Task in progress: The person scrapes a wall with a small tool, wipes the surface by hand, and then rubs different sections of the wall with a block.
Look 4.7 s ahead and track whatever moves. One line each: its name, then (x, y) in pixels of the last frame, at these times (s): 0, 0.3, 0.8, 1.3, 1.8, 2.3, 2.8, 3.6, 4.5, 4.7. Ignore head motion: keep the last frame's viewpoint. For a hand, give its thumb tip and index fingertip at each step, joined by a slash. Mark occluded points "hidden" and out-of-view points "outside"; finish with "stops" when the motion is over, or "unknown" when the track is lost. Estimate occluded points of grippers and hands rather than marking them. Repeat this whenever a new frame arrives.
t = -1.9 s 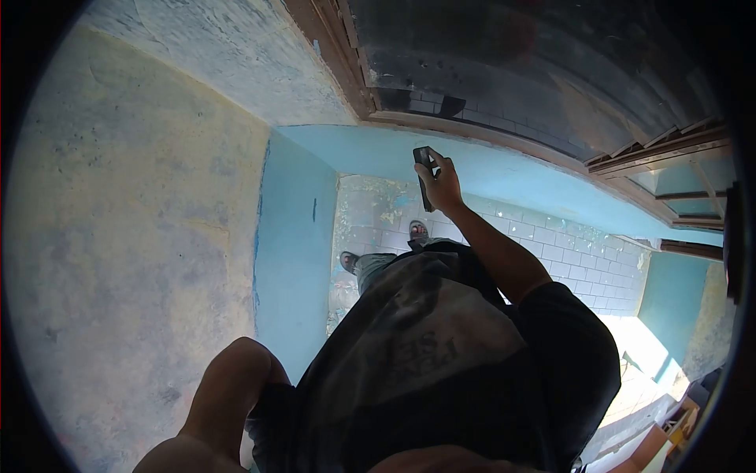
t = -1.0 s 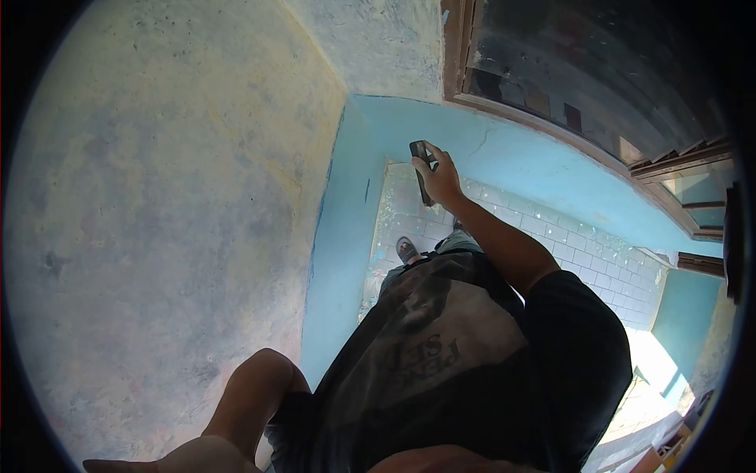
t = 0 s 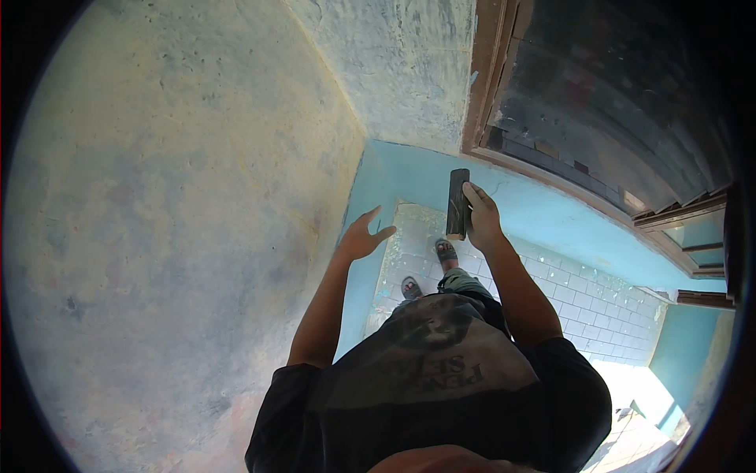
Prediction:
dark sanding block: (457, 203) (442, 195) (421, 123) (422, 125) (423, 131) (387, 146) (427, 148) (395, 146) (442, 153) (400, 152)
left hand: (390, 228)/(376, 205) (420, 178)/(432, 171) (406, 116)/(404, 119) (399, 127)/(402, 137) (402, 132)/(402, 141) (385, 143)/(382, 153) (410, 145)/(399, 153) (399, 144)/(391, 154) (422, 149)/(419, 159) (398, 149)/(399, 156)
right hand: (467, 183)/(457, 185) (448, 171)/(433, 184) (439, 90)/(439, 85) (400, 30)/(411, 21) (413, 52)/(420, 48) (412, 53)/(420, 50) (417, 55)/(425, 52) stops

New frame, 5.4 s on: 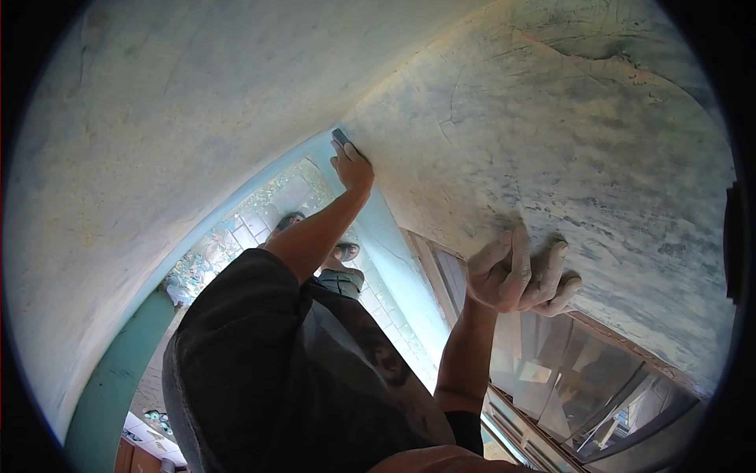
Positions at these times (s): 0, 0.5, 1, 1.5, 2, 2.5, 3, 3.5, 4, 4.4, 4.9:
dark sanding block: (347, 145) (389, 201) (352, 156) (397, 223) (371, 178) (392, 186) (380, 179) (382, 174) (398, 192) (403, 189) (375, 177)
left hand: (353, 148)/(341, 145) (380, 187)/(362, 179) (358, 159)/(352, 160) (390, 209)/(376, 209) (374, 173)/(366, 176) (380, 170)/(364, 172) (374, 168)/(367, 172) (377, 171)/(368, 173) (387, 178)/(372, 180) (397, 181)/(377, 180) (377, 175)/(362, 173)
right hand: (507, 233)/(519, 227) (511, 243)/(513, 242) (509, 236)/(512, 237) (504, 239)/(508, 239) (501, 236)/(496, 242) (503, 236)/(501, 241) (503, 235)/(506, 235) (502, 236)/(500, 240) (504, 233)/(506, 235) (500, 236)/(503, 239) (500, 237)/(499, 232)

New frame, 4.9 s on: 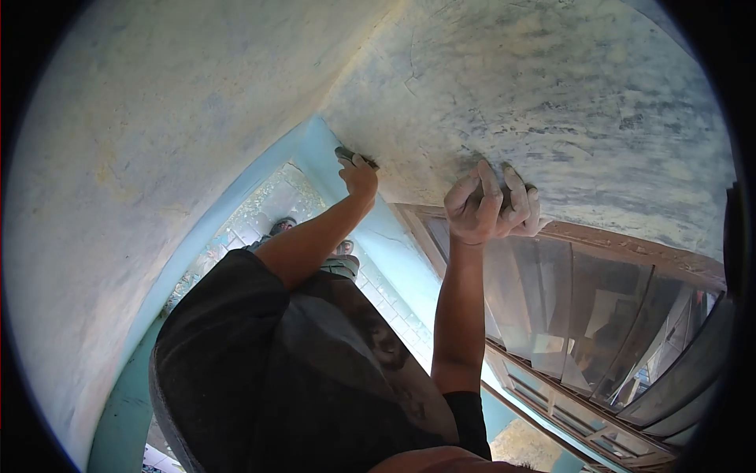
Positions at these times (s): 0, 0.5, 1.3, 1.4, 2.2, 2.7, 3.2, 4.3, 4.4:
dark sanding block: (357, 160) (370, 226) (420, 332) (416, 335) (422, 297) (410, 252) (419, 229) (443, 193) (440, 179)
left hand: (358, 157)/(344, 159) (369, 220)/(379, 216) (444, 225)/(463, 185) (423, 219)/(445, 184) (436, 165)/(442, 121) (402, 199)/(421, 199) (424, 209)/(440, 191) (452, 197)/(444, 177) (451, 188)/(442, 167)
right hand: (478, 172)/(476, 167) (397, 234)/(410, 225) (446, 325)/(441, 321) (440, 330)/(436, 326) (457, 299)/(455, 275) (445, 227)/(414, 217) (446, 233)/(434, 228) (606, 228)/(620, 225) (608, 230)/(619, 225)

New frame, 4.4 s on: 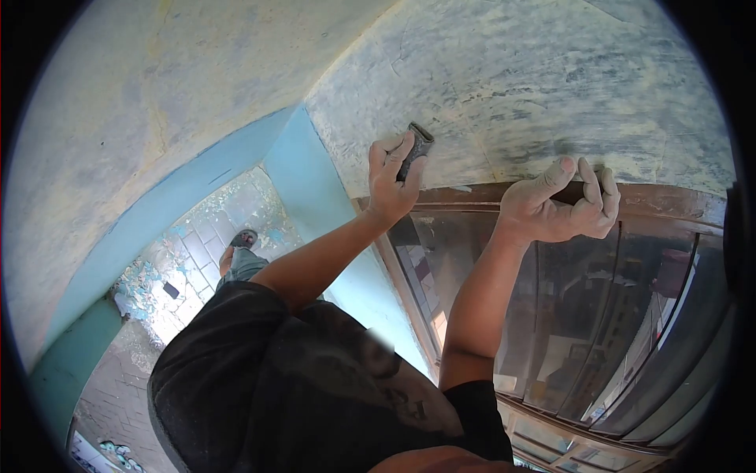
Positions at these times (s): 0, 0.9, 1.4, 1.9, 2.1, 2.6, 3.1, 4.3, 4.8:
dark sanding block: (410, 153) (421, 111) (411, 127) (366, 72) (347, 95) (330, 133) (275, 157) (482, 28) (403, 37)
left hand: (419, 165)/(414, 140) (428, 135)/(425, 106) (420, 123)/(417, 99) (385, 82)/(372, 60) (358, 92)/(344, 74) (299, 105)/(307, 82) (257, 147)/(240, 93) (167, 146)/(176, 133) (172, 130)/(181, 118)
right hand: (568, 154)/(578, 161) (562, 164)/(564, 170) (562, 163)/(564, 169) (557, 159)/(560, 165) (549, 156)/(554, 162) (374, 144)/(350, 135) (324, 158)/(292, 158) (434, 44)/(445, 21) (398, 52)/(406, 35)

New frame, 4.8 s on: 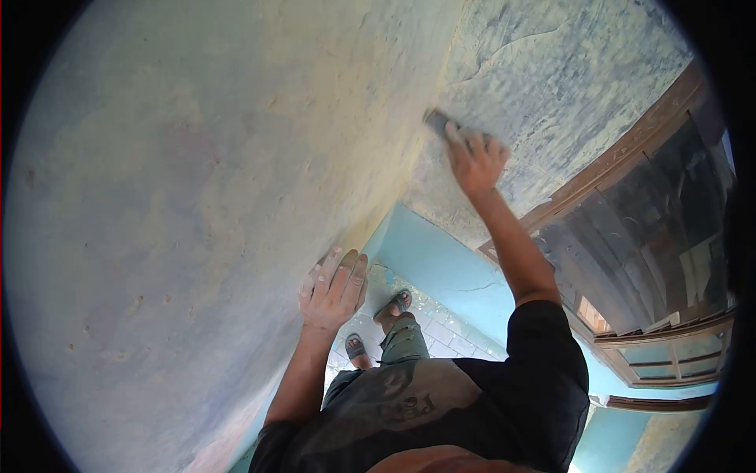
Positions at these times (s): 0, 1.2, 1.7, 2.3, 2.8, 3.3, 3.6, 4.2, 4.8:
dark sanding block: (451, 131) (521, 134) (582, 105) (603, 84) (597, 79) (571, 41) (495, 101) outside (460, 123)
right hand: (455, 143)/(453, 130) (514, 147)/(518, 132) (566, 123)/(580, 106) (576, 100)/(594, 85) (574, 92)/(590, 75) (554, 54)/(569, 39) (496, 110)/(488, 91) (513, 3)/outside (474, 113)/(463, 96)

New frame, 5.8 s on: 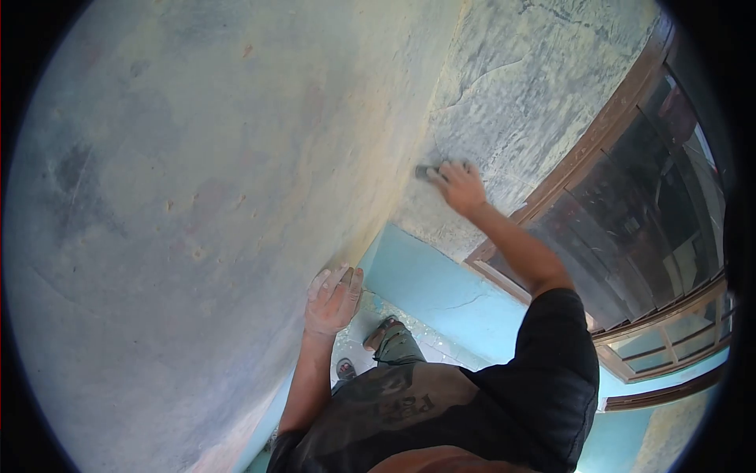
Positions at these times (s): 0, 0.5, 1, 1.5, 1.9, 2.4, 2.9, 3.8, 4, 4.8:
dark sanding block: (437, 176) (491, 163) (509, 157) (523, 141) (464, 228) (461, 229) (464, 225) (482, 94) (477, 137) (522, 113)
right hand: (446, 172)/(436, 161) (494, 169)/(487, 154) (510, 168)/(506, 153) (519, 154)/(519, 139) (474, 224)/(463, 214) (468, 229)/(457, 220) (473, 221)/(458, 212) (484, 101)/(484, 84) (484, 144)/(475, 128) (522, 118)/(528, 103)

